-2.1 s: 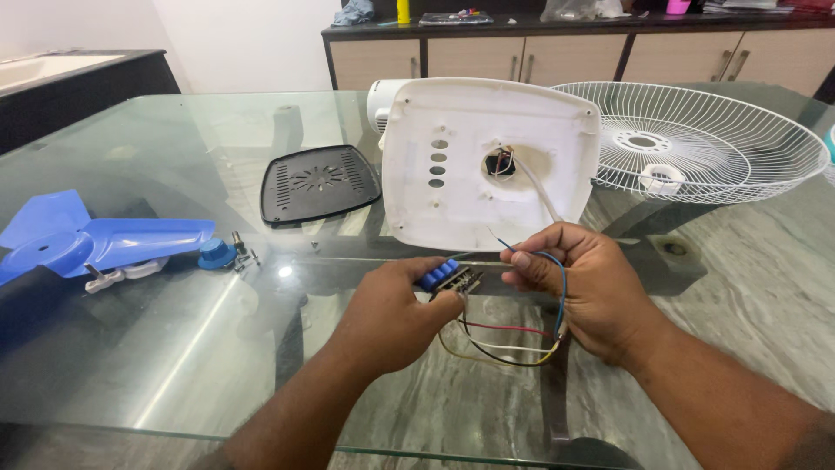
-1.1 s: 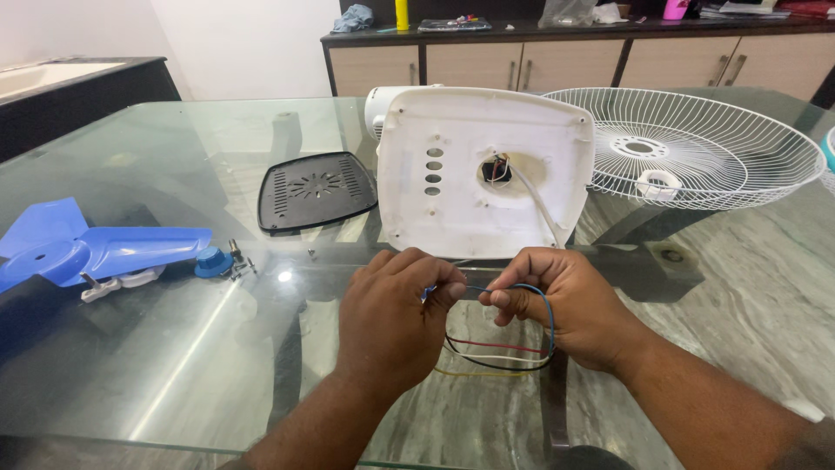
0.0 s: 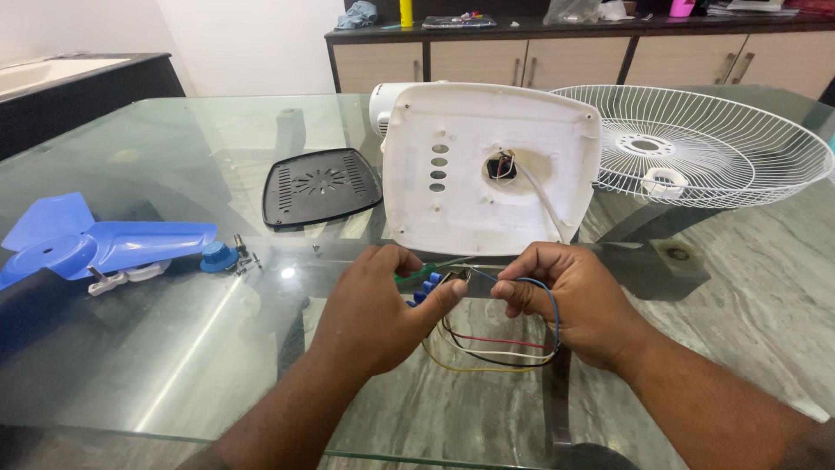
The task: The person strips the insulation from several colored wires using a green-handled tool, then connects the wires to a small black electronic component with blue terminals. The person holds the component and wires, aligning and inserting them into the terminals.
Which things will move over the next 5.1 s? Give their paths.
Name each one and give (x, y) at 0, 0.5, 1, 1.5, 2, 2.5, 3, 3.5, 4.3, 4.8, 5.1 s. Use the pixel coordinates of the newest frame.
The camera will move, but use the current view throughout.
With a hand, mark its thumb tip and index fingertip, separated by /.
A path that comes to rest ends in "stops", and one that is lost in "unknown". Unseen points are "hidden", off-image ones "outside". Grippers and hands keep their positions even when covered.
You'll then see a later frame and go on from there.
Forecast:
black switch block with blue buttons: (433, 286) (437, 291) (441, 292) (442, 290) (445, 287) (441, 278) (466, 263) stops
bundle of colored wires: (519, 339) (518, 338) (517, 335) (517, 336) (515, 336) (517, 328) (522, 320) (524, 307) stops
left hand: (459, 286)/(408, 276) (447, 311)/(426, 280) (412, 325)/(424, 280) (419, 347)/(435, 269) (448, 356)/(442, 267) (462, 326)/(426, 274) (469, 302)/(464, 244) (472, 302)/(471, 242) stops
right hand: (498, 287)/(502, 289) (509, 275)/(510, 274) (516, 268)/(506, 258) (517, 266)/(505, 255) (512, 265)/(498, 262) (519, 259)/(505, 255) (540, 247)/(520, 247) (522, 229)/(503, 234) (509, 233)/(493, 239) stops

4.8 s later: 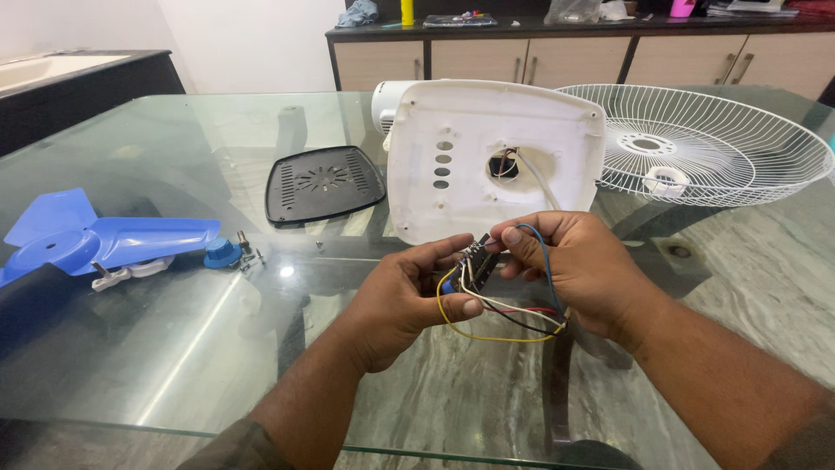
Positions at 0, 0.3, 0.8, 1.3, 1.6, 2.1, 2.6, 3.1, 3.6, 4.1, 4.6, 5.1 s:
black switch block with blue buttons: (474, 264) (473, 263) (473, 264) (473, 264) (475, 269) (477, 276) (467, 279) (462, 280) (458, 285) (442, 295) (456, 293) (461, 286)
bundle of colored wires: (526, 311) (525, 310) (525, 311) (526, 310) (522, 318) (518, 331) (509, 332) (507, 331) (504, 334) stops
left hand: (475, 307)/(473, 243) (474, 305)/(468, 240) (476, 304)/(473, 239) (475, 307)/(472, 240) (478, 309)/(475, 249) (475, 326)/(485, 257) (443, 269)/(465, 266) (446, 252)/(457, 264) (461, 259)/(462, 272) (437, 274)/(443, 279) (457, 277)/(441, 297) (453, 280)/(446, 282)
right hand: (507, 232)/(493, 239) (510, 233)/(496, 240) (509, 231)/(494, 238) (508, 230)/(493, 237) (502, 244)/(489, 244) (503, 261)/(493, 257) (492, 272)/(485, 266) (486, 273)/(478, 266) (477, 285)/(483, 281) (470, 293)/(476, 286) stops

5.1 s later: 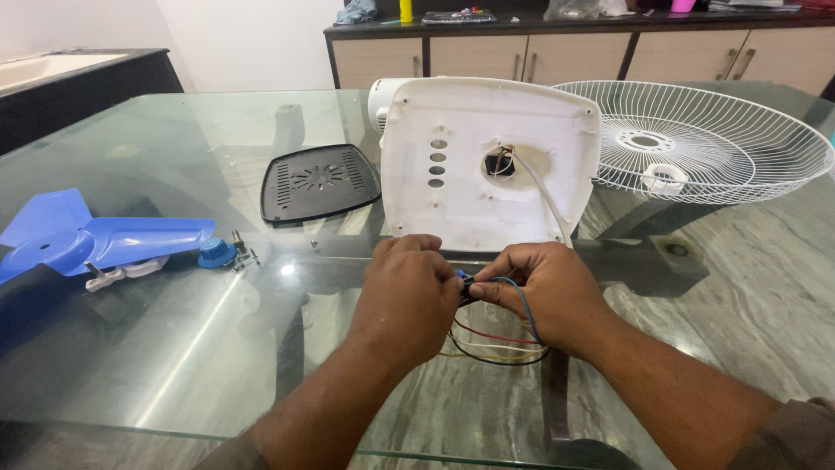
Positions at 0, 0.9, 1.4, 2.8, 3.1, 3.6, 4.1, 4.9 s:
black switch block with blue buttons: (465, 286) (464, 281) (464, 278) (452, 275) (448, 277) (444, 281) (450, 271) (421, 277)
bundle of colored wires: (504, 338) (503, 337) (506, 338) (525, 318) stops
left hand: (457, 280)/(449, 282) (457, 281)/(449, 279) (455, 286)/(450, 286) (443, 298)/(423, 288) (445, 300)/(424, 277) (426, 323)/(446, 262) (451, 320)/(426, 283) (439, 327)/(412, 258)
right hand: (474, 292)/(479, 288) (475, 290)/(481, 286) (474, 288)/(474, 275) (529, 309)/(530, 296) (543, 276)/(538, 249) (539, 266)/(529, 244) (550, 250)/(535, 227) (535, 242)/(516, 229)

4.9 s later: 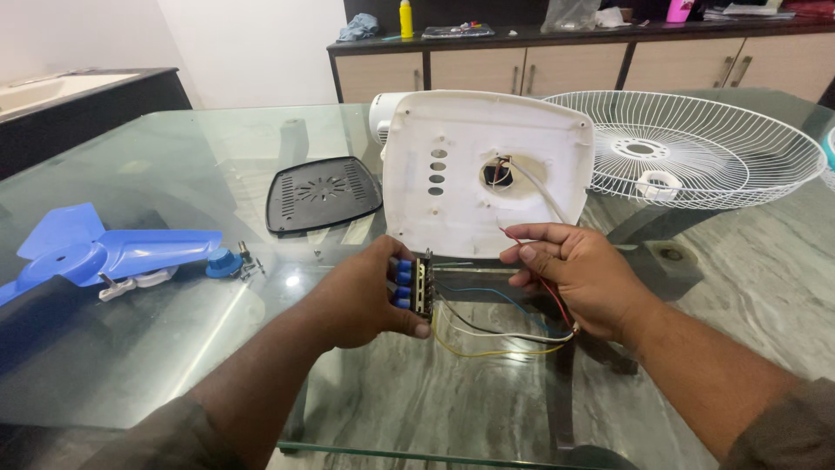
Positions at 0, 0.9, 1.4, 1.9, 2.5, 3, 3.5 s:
black switch block with blue buttons: (415, 285) (443, 260) (444, 256) (446, 263) (450, 265) stops
left hand: (433, 334)/(406, 267) (423, 252)/(452, 242) (426, 249)/(451, 241) (432, 252)/(450, 242) (437, 252)/(452, 246) (437, 248)/(446, 256) (442, 256)/(444, 255)
right hand: (526, 248)/(507, 236) (520, 237)/(510, 245) (487, 234)/(477, 250) (480, 233)/(477, 256) (480, 239)/(477, 261) (475, 241)/(474, 264) (471, 243)/(473, 265)

